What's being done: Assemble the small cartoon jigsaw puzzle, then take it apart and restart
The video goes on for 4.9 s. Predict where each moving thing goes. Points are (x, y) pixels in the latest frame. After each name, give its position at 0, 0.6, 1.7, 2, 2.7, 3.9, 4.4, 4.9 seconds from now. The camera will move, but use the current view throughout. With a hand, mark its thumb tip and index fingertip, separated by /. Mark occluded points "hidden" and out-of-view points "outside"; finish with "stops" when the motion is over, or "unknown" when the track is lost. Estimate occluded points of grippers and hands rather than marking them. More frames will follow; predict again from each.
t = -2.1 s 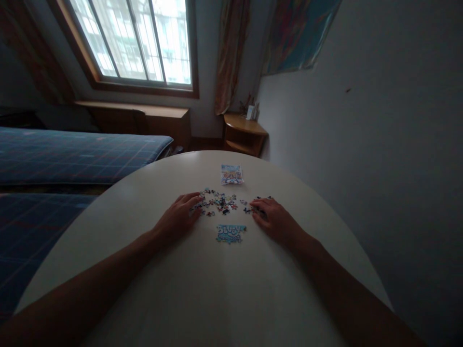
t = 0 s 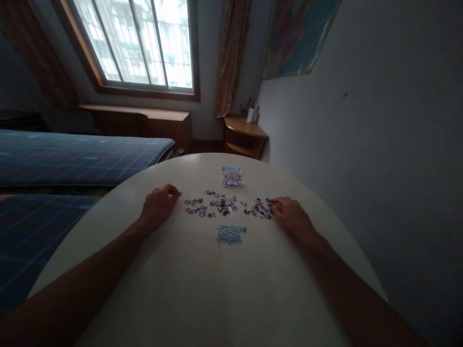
small jigsaw piece: (179, 194) (221, 223) hidden hidden hidden hidden hidden hidden
left hand: (179, 193)/(178, 194) (219, 219)/(216, 221) (222, 246)/(230, 240) stops
right hand: (274, 205)/(270, 202) (232, 231)/(225, 219) (242, 236)/(241, 230) (242, 234)/(240, 230) (243, 239)/(242, 235) (247, 238)/(239, 237) (281, 200)/(277, 198) (278, 206)/(275, 206)

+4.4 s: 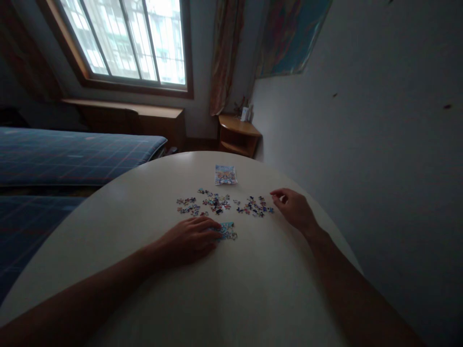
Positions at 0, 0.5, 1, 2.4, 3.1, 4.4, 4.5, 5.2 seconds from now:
left hand: (214, 245)/(223, 239) (213, 244)/(222, 240) (212, 243)/(223, 239) (212, 242)/(221, 240) (213, 243)/(222, 240) (210, 232)/(217, 218) (208, 229)/(214, 218) (215, 241)/(224, 235)
right hand: (274, 198)/(270, 195) (271, 204)/(268, 203) (271, 202)/(269, 202) (267, 204)/(262, 202) (265, 202)/(258, 198) (241, 216)/(235, 206) (241, 216)/(235, 205) (229, 217)/(225, 199)

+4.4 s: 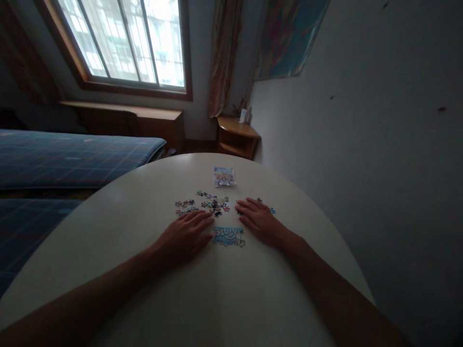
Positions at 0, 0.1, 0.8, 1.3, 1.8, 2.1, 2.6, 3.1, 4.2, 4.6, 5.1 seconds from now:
partly assembled blue jigsaw section: (228, 236) (228, 236) (231, 240) (232, 243) (234, 249) (233, 250) (232, 236) (230, 236) (228, 237) (227, 237) (227, 240)
left hand: (209, 234)/(216, 221) (208, 231)/(213, 220) (214, 244)/(223, 238) (213, 247)/(223, 243) (215, 246)/(225, 240) (214, 240)/(222, 234) (209, 248)/(215, 249) (217, 254)/(215, 243) (217, 249)/(216, 247) (213, 240)/(212, 240) (214, 239)/(213, 239)
right hand: (240, 218)/(234, 208) (241, 218)/(234, 207) (228, 219)/(224, 201) (239, 221)/(233, 221) (230, 227)/(227, 228) (226, 233)/(219, 228) (231, 234)/(230, 228) (228, 234)/(227, 230) stops

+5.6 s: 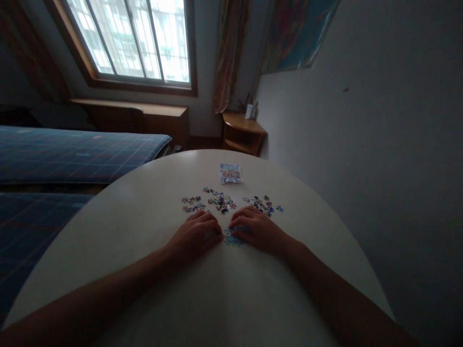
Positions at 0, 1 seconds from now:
left hand: (219, 236)/(219, 236) (190, 205)/(190, 204)
right hand: (233, 234)/(231, 229) (238, 227)/(235, 221)

